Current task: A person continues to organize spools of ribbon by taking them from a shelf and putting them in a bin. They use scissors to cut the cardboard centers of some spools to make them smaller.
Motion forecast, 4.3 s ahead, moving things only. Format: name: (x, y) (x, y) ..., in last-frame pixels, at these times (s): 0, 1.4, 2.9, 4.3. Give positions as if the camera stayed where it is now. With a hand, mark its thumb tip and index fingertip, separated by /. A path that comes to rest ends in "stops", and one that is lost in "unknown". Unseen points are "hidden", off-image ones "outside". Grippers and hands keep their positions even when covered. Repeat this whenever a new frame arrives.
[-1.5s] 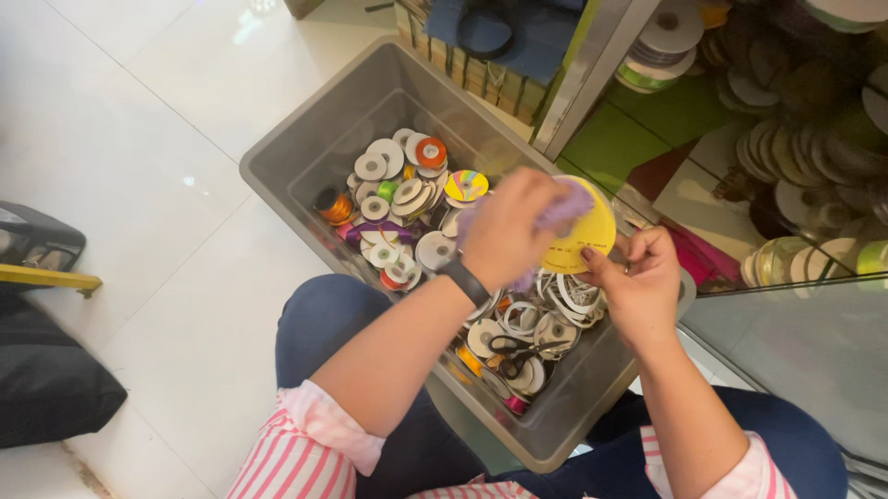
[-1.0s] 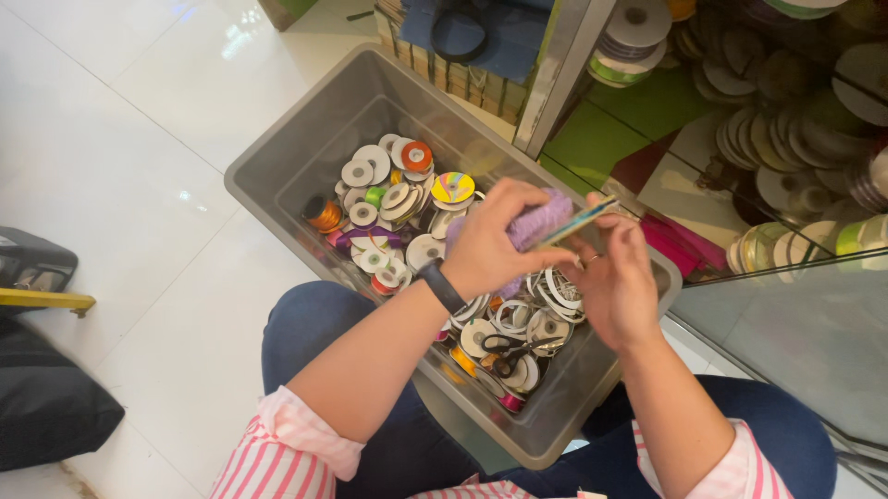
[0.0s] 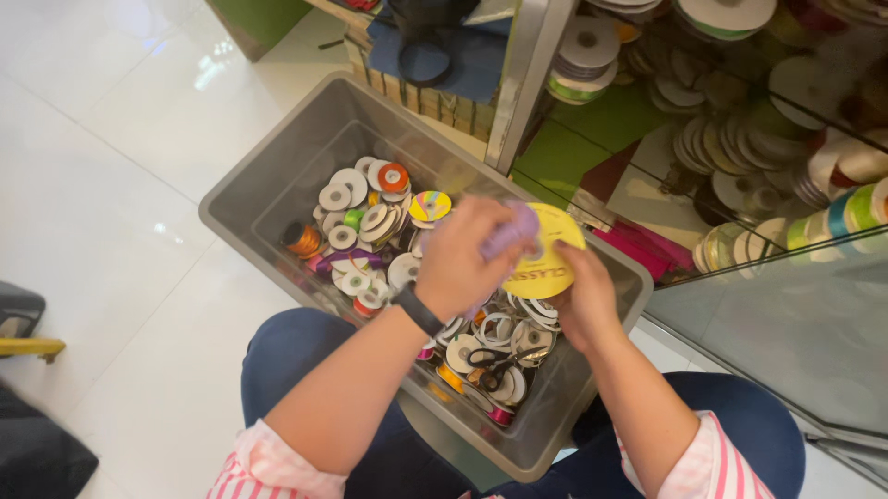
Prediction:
purple cloth: (499, 238) (478, 249) (453, 224) (482, 230)
left hand: (521, 246)/(511, 220) (503, 258)/(497, 238) (483, 228)/(479, 210) (508, 239)/(506, 210)
right hand: (564, 253)/(554, 248) (836, 90)/(837, 84) (602, 207)/(614, 158) (574, 223)/(559, 223)

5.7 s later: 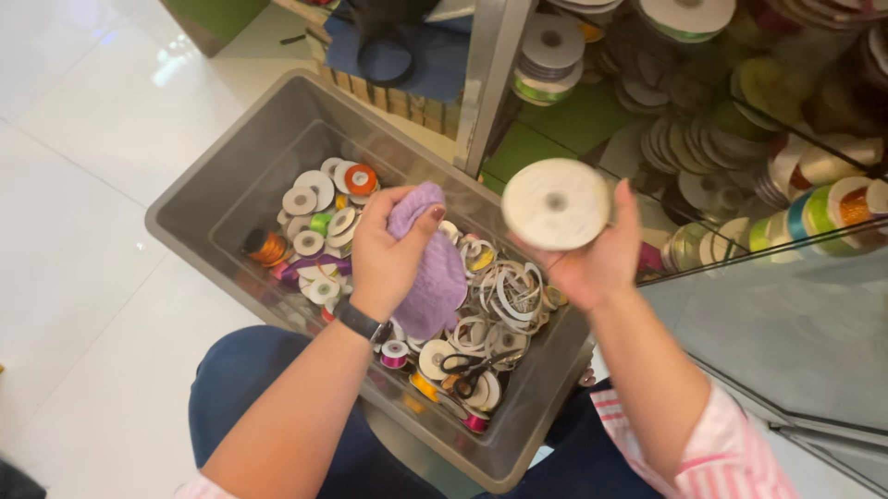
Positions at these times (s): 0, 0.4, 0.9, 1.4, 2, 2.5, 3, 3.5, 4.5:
purple cloth: (427, 266) (440, 260) (448, 262) stops
large white ribbon spool: (556, 204) (767, 56) (769, 77) (768, 74) (762, 67) stops
left hand: (443, 219)/(422, 200) (456, 227)/(441, 209) (462, 233)/(447, 214) (461, 235)/(447, 215) (463, 236)/(448, 216) stops
right hand: (613, 190)/(563, 181) (770, 87)/(753, 84) (760, 92)/(768, 74) (764, 93)/(777, 83) (774, 68)/(787, 46) (713, 97)/(722, 74) (687, 126)/(736, 81) (700, 114)/(724, 68) (681, 128)/(713, 71)

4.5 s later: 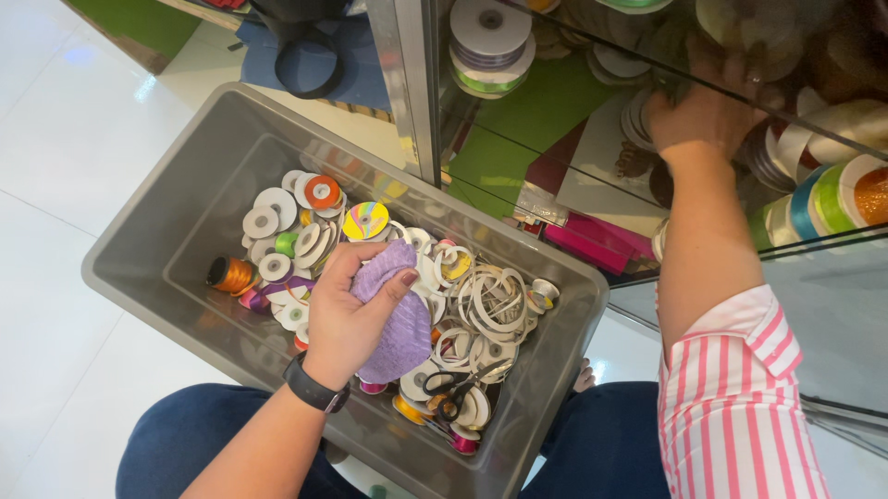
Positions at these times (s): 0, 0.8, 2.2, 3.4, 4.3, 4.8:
purple cloth: (394, 312) (394, 316) (274, 261) (409, 293) (413, 297) (399, 340)
large white ribbon spool: (752, 25) (759, 18) hidden hidden (754, 49) (754, 49)
large white ribbon spool: hidden hidden hidden (414, 244) (452, 298) (452, 305)
left hand: (411, 283)/(392, 259) (411, 287)/(393, 262) (262, 208)/(242, 205) (439, 306)/(438, 270) (419, 275)/(422, 229) (370, 250)/(394, 236)
right hand: (661, 110)/(693, 38) (669, 116)/(695, 60) (579, 121)/(617, 144) (460, 262)/(453, 252) (497, 266)/(443, 253) (466, 262)/(462, 255)

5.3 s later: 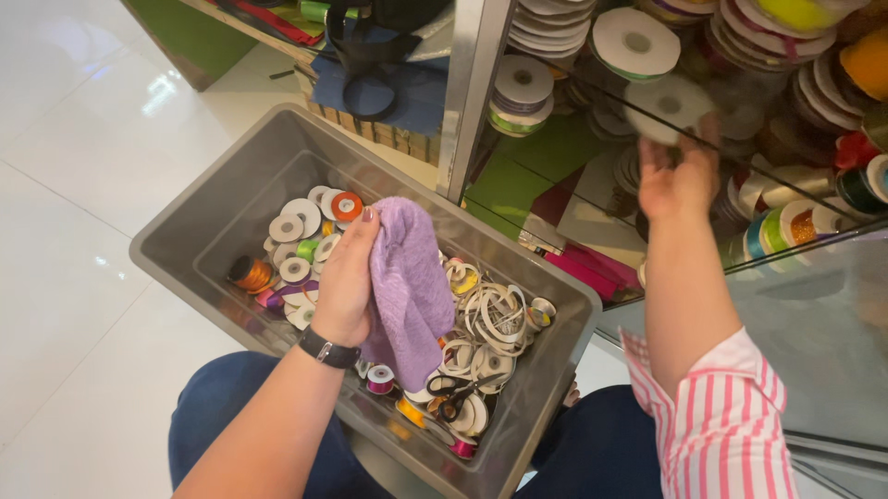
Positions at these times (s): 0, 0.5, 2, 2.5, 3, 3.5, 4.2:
purple cloth: (409, 288) (420, 292) (415, 296) (416, 267) (391, 250) (475, 281) (515, 256)
large white ribbon spool: (670, 108) (739, 92) (723, 103) stops
left hand: (374, 221)/(396, 220) (392, 234)/(409, 229) (393, 238)/(407, 239) (419, 243)/(415, 227) (397, 237)/(398, 227) (467, 295)/(471, 262) (397, 349)/(381, 339)
right hand: (686, 134)/(712, 121) (726, 116)/(731, 95) (725, 130)/(708, 136) (459, 306)/(468, 247) (510, 306)/(511, 274) (484, 304)/(503, 278) (525, 273)/(544, 259)

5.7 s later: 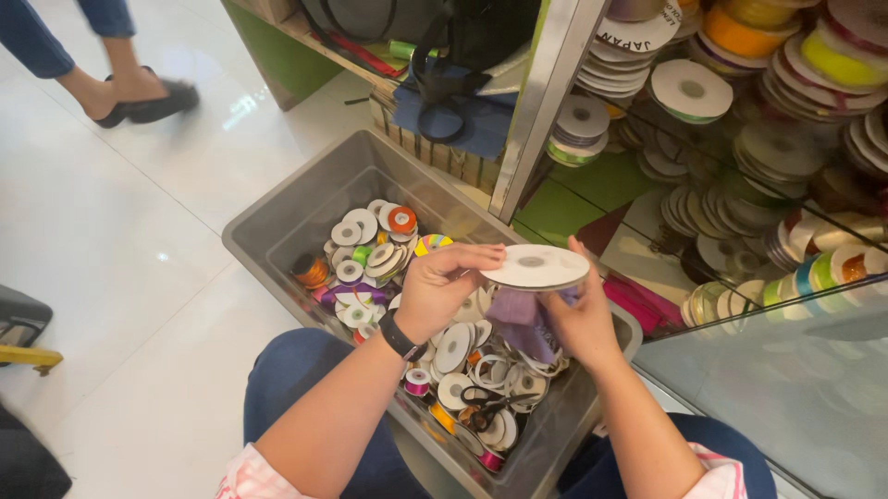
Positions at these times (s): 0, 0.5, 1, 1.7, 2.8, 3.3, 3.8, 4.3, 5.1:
thin white cardboard spool: (534, 265) (547, 283) (540, 278) (533, 276) (626, 257) (620, 250) (575, 265) (568, 273) (582, 267)
black-handled scissors: (491, 403) (491, 403) (491, 403) (491, 403) hidden (498, 258) (505, 273) (511, 276) (523, 271)
left hand: (499, 280)/(501, 272) (515, 295)/(514, 278) (510, 293)/(510, 251) (503, 273)/(503, 261) (499, 389)/(478, 386) (512, 316)/(476, 285) (509, 329)/(473, 300) (516, 329)/(482, 299) (517, 312)/(491, 306)
right hand: (542, 303)/(576, 249) (552, 296)/(570, 282) (557, 291)/(565, 287) (547, 295)/(560, 282) (629, 263)/(647, 251) (621, 257)/(644, 241) (578, 273)/(605, 254) (565, 285)/(589, 265) (593, 281)/(614, 261)

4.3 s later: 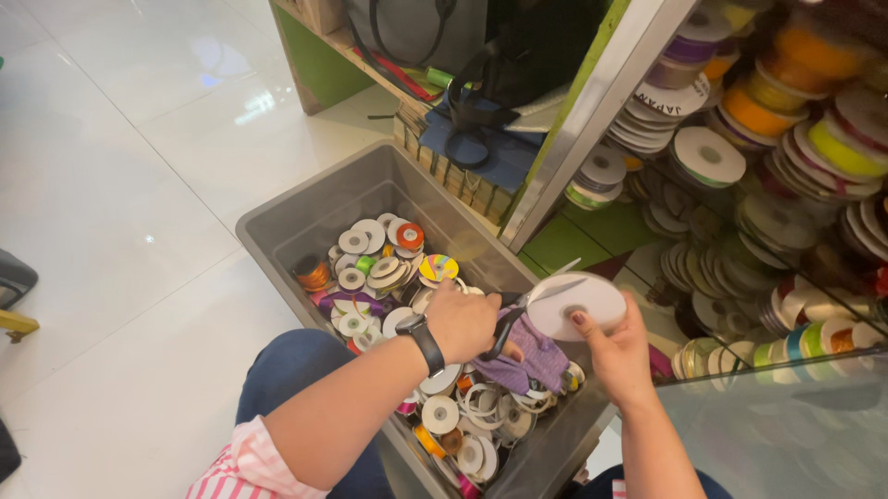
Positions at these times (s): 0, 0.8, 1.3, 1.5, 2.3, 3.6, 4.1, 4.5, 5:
thin white cardboard spool: (576, 308) (590, 304) (589, 315) (589, 319) (581, 327) (568, 336) (595, 317) (588, 324) (577, 340)
black-handled scissors: (520, 304) (532, 300) (531, 309) (530, 304) (529, 312) (520, 319) (538, 310) (532, 311) (524, 323)
left hand: (519, 356)/(488, 323) (520, 340)/(495, 331) (507, 353)/(510, 326) (500, 334)/(496, 322) (488, 330)/(497, 326) (496, 343)/(486, 317) (535, 360)/(512, 344) (493, 335)/(498, 335) (502, 357)/(486, 318)
right hand: (572, 319)/(596, 303) (599, 318)/(620, 303) (570, 317)/(590, 315) (563, 325)/(582, 320) (567, 347)/(585, 333) (551, 353)/(562, 341) (576, 317)/(589, 299) (560, 329)/(573, 324) (546, 362)/(558, 355)

